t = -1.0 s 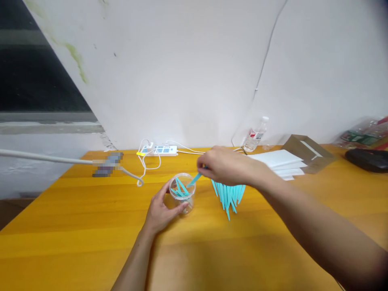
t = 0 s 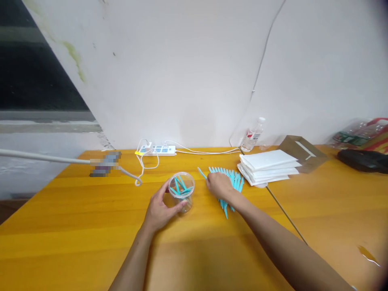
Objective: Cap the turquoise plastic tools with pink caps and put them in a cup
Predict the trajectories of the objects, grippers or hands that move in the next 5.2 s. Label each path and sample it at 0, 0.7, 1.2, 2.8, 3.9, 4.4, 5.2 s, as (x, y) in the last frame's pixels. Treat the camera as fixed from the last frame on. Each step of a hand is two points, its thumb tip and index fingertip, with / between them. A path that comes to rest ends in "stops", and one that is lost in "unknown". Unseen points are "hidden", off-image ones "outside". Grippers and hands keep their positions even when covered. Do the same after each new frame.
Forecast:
turquoise plastic tool: hidden hidden (226, 207) (226, 207) (224, 207) (187, 171) hidden

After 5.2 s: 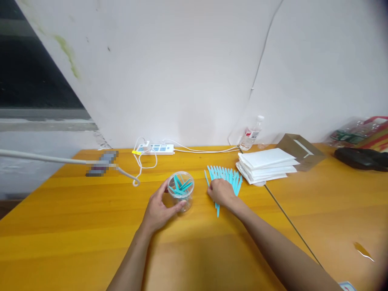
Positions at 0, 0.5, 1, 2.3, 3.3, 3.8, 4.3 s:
turquoise plastic tool: hidden hidden hidden hidden (211, 195) (187, 185) hidden
right hand: (212, 188)/(213, 190) (208, 167)/(208, 171) (203, 180)/(200, 164) (191, 159)/(186, 147) (215, 196)/(213, 197) (194, 182)/(189, 172) (215, 197)/(216, 200)

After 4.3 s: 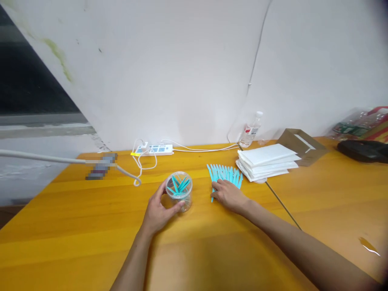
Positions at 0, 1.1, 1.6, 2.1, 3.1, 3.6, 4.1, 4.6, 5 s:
turquoise plastic tool: (213, 192) (211, 192) (184, 172) hidden hidden hidden hidden hidden hidden
turquoise plastic tool: hidden hidden (227, 209) (225, 203) (228, 191) (227, 178) hidden hidden hidden
turquoise plastic tool: hidden hidden hidden hidden hidden hidden hidden (228, 185) (228, 165)
right hand: (214, 196)/(215, 198) (216, 190)/(216, 197) (184, 173)/(178, 161) (228, 207)/(230, 211) (235, 201)/(242, 204) (243, 187)/(240, 188) (185, 168)/(186, 157) (235, 196)/(236, 202) (247, 177)/(245, 180)

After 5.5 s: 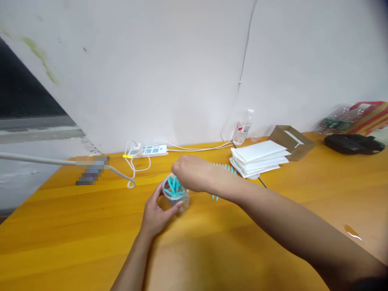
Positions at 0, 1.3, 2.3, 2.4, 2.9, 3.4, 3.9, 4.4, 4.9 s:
turquoise plastic tool: hidden hidden hidden hidden hidden hidden (221, 185) (218, 183) (196, 177)
right hand: (181, 177)/(182, 181) (184, 172)/(176, 163) (221, 196)/(221, 199) (222, 195)/(222, 199) (217, 196)/(218, 199) (178, 179)/(174, 178) (227, 197)/(230, 201) (228, 193)/(230, 200) (215, 168)/(218, 175)

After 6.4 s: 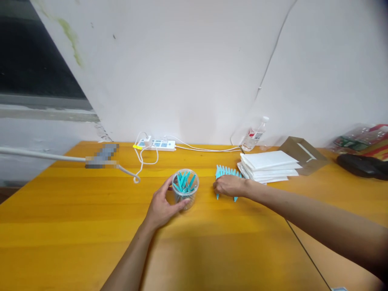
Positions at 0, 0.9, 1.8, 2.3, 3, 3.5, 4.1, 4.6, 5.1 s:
turquoise plastic tool: (218, 189) (214, 186) (214, 186) (198, 168) hidden hidden hidden hidden hidden
turquoise plastic tool: hidden hidden hidden hidden (217, 181) (194, 174) hidden hidden hidden
right hand: (219, 189)/(221, 194) (220, 183)/(217, 186) (215, 196)/(218, 200) (205, 164)/(199, 151) (217, 184)/(219, 190) (197, 170)/(188, 162) (225, 186)/(225, 189) (226, 180)/(226, 184) (194, 180)/(188, 172)

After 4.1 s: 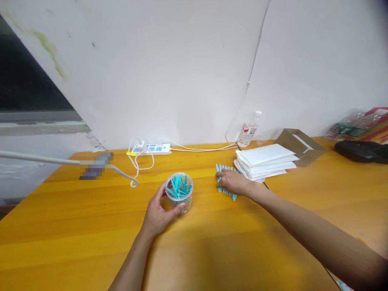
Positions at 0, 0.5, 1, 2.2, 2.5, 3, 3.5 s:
turquoise plastic tool: hidden hidden hidden (224, 174) (220, 181) (205, 162) hidden
right hand: (222, 185)/(222, 189) (221, 180)/(222, 184) (187, 184)/(180, 176) unknown

